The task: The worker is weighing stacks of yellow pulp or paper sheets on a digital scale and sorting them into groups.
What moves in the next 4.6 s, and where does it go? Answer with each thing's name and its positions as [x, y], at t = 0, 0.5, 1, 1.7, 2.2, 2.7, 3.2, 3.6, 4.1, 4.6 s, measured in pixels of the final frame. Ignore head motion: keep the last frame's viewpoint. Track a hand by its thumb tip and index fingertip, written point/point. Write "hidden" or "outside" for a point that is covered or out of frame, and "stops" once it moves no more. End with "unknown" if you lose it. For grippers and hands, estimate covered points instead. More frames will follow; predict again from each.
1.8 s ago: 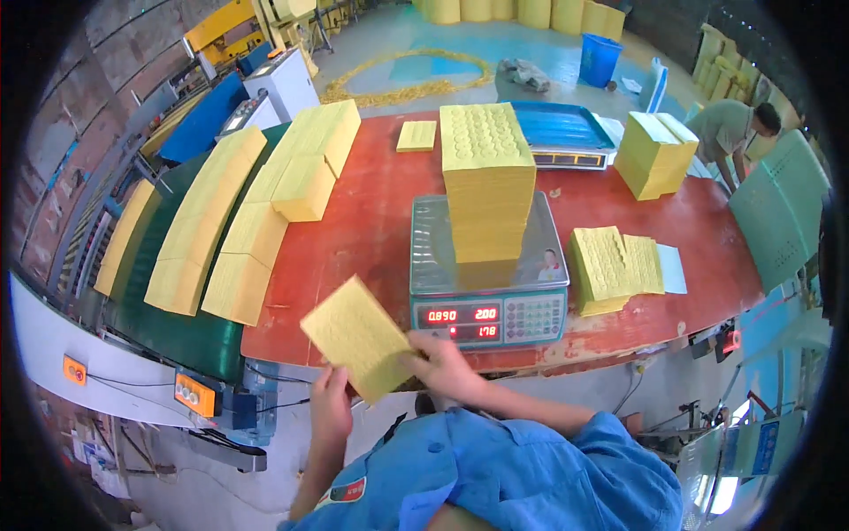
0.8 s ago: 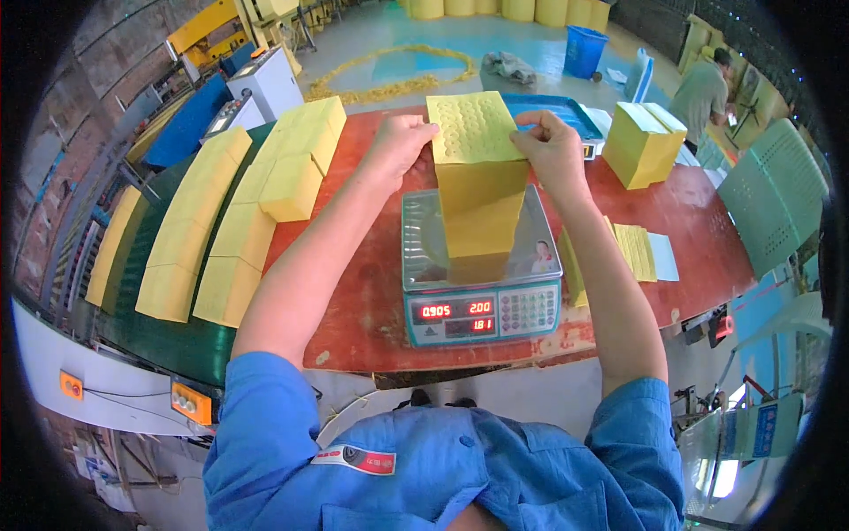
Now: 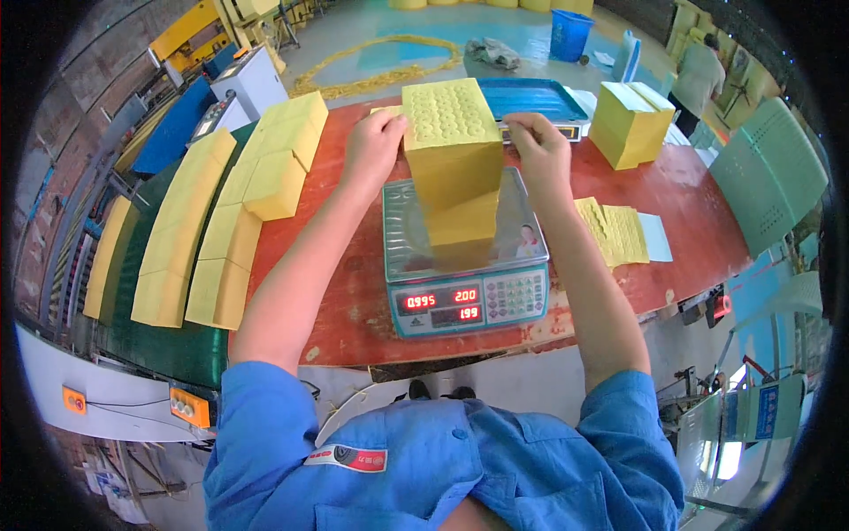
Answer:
tall stack of yellow sheets: [455, 175] [455, 175] [455, 175] [444, 165] [465, 193] [447, 210] [644, 195] [685, 191] [711, 175] [719, 163]
left hand: [404, 118]/[399, 137] [357, 305]/[363, 330] [367, 319]/[375, 340] [404, 117]/[421, 131] [425, 166]/[443, 178] [397, 178]/[413, 189] [639, 180]/[631, 184] [694, 182]/[686, 190] [717, 165]/[703, 171] [725, 153]/[710, 157]
right hand: [514, 130]/[507, 127] [490, 331]/[482, 328] [522, 340]/[515, 336] [481, 146]/[464, 147] [516, 231]/[517, 219] [496, 272]/[473, 274] [671, 235]/[656, 228] [699, 217]/[688, 217] [681, 258]/[683, 248] [679, 272]/[681, 262]

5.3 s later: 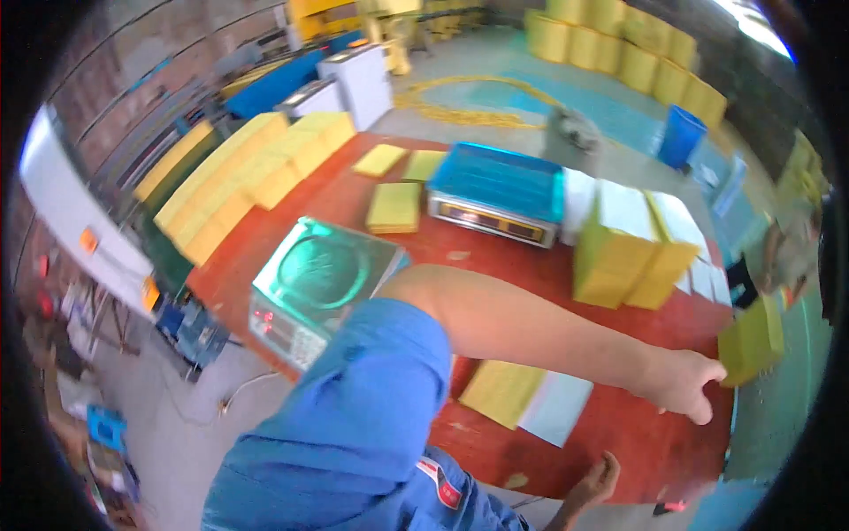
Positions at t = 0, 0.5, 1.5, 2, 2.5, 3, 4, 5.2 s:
block of yellow sheets: [272, 182] [272, 182] [284, 211] [233, 292] [231, 300] [219, 291] [243, 276] [249, 258]
left hand: [695, 415]/[710, 375] [257, 213]/[262, 215] [282, 194]/[280, 186] [231, 288]/[231, 264] [229, 319]/[229, 278] [197, 314]/[202, 272] [220, 300]/[219, 268] [237, 245]/[260, 248]
right hand: [601, 460]/[603, 453] [261, 347]/[255, 341] [233, 344]/[235, 332] [235, 355]/[234, 355] [245, 348]/[243, 342] [216, 326]/[222, 297] [241, 308]/[247, 279] [221, 269]/[220, 249]

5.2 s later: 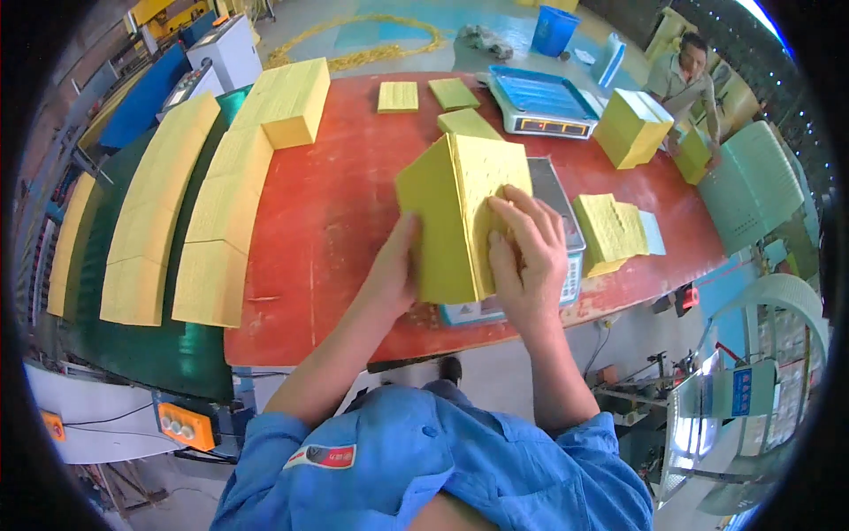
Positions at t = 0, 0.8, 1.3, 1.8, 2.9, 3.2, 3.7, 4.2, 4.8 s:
block of yellow sheets: [464, 216] [513, 175] [508, 207] stops
block of yellow sheets: [292, 117] [292, 117] [292, 117] [300, 126] [358, 307] [352, 333] [358, 348] [362, 347] [533, 133]
left hand: [407, 215]/[432, 206] [518, 165]/[516, 138] [470, 179]/[456, 130] [317, 102]/[292, 92] [365, 350]/[372, 321] [316, 376]/[313, 368] [349, 377]/[346, 353] [323, 369]/[342, 346] [520, 106]/[516, 114]
right hand: [499, 236]/[496, 205] [516, 191]/[516, 164] [501, 209]/[515, 156] [353, 306]/[348, 293] [378, 282]/[371, 264] [379, 328]/[379, 300] [393, 350]/[396, 326] [422, 351]/[407, 329] [567, 131]/[549, 137]

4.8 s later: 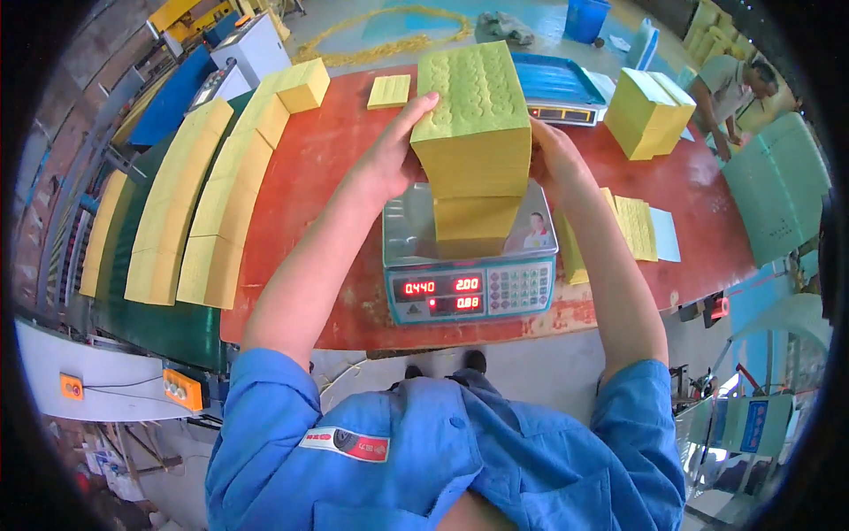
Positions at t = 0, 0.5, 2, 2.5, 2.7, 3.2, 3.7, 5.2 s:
thin bunch of yellow sheets: hidden hidden hidden hidden hidden hidden [384, 109] [447, 107]
left hand: [436, 96]/[455, 103] [431, 97]/[443, 115] [328, 297]/[368, 285] [344, 304]/[379, 304] [350, 297]/[383, 297] [383, 271]/[404, 268] [335, 173]/[350, 170] [461, 120]/[460, 124]
right hand: [524, 115]/[506, 124] [517, 119]/[497, 123] [570, 322]/[549, 291] [558, 355]/[535, 328] [565, 349]/[540, 324] [535, 327]/[508, 314] [336, 359]/[325, 350] [331, 336]/[327, 325]

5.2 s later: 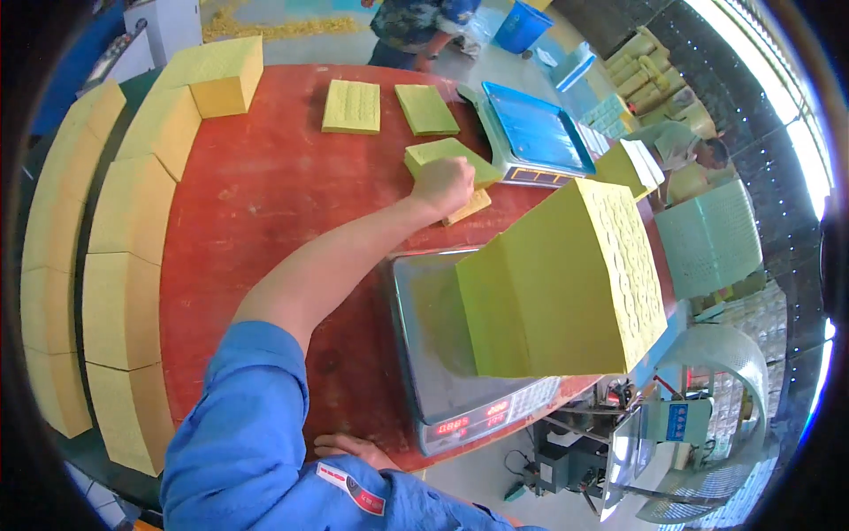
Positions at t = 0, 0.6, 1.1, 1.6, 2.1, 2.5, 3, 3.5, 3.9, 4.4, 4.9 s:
thin bunch of yellow sheets: [452, 162] [343, 428] [414, 494] [630, 225] [613, 252] [603, 234] [627, 265] [627, 265] [627, 265] [627, 265] hidden
few embossed yellow sheets: hidden hidden hidden hidden hidden hidden hidden hidden hidden [666, 302] [664, 281]
left hand: [465, 183]/[461, 185] [328, 452]/[331, 450] [354, 505]/[346, 484] [608, 209]/[589, 222] [589, 244]/[571, 259] [567, 219]/[545, 241] [581, 321]/[550, 346] outside outside [634, 347]/[646, 324] [634, 318]/[633, 314]
right hand: [330, 467]/[314, 452] [400, 391]/[345, 399] [464, 473]/[448, 458] [648, 226]/[652, 192] [631, 251]/[627, 222] [632, 236]/[624, 218] [650, 346]/[646, 336] [632, 414]/[628, 409] [627, 412]/[623, 408] [604, 418]/[601, 418] [589, 417]/[583, 418]

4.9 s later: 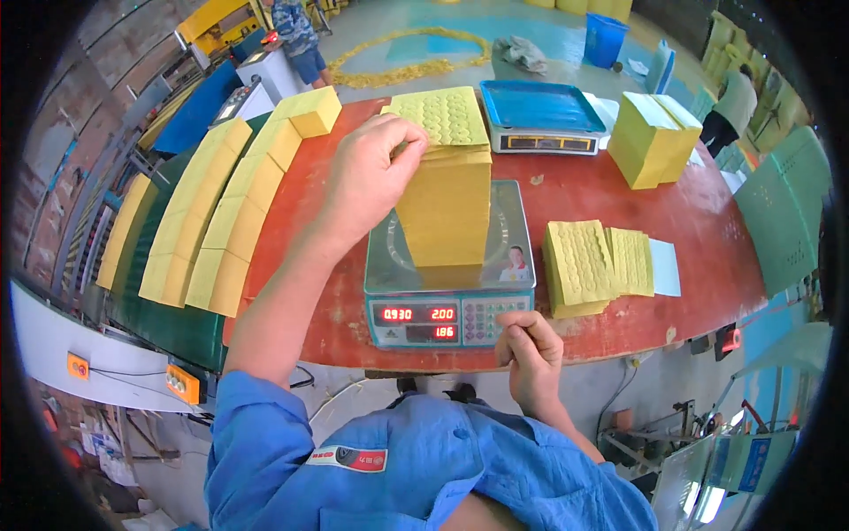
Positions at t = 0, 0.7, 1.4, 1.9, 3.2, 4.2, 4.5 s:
block of yellow sheets: [447, 239] [447, 239] [447, 239] [447, 239] [444, 245] [474, 293] [650, 281]
block of yellow sheets: [444, 173] [444, 173] [444, 173] [444, 173] [439, 166] [444, 225] [649, 230]
few embossed yellow sheets: [439, 118] [350, 271] [442, 144] [454, 157] [454, 157] [454, 157] hidden
left hand: [415, 149]/[416, 148] [313, 290]/[322, 269] [432, 153]/[437, 148] [424, 161]/[425, 173] [407, 128]/[425, 139] [364, 194]/[394, 201] [624, 202]/[607, 205]
right hand: [511, 328]/[500, 324] [380, 305]/[376, 281] [331, 327]/[330, 322] [320, 334]/[318, 327] [486, 166]/[472, 165] [510, 305]/[488, 298] [676, 285]/[659, 274]

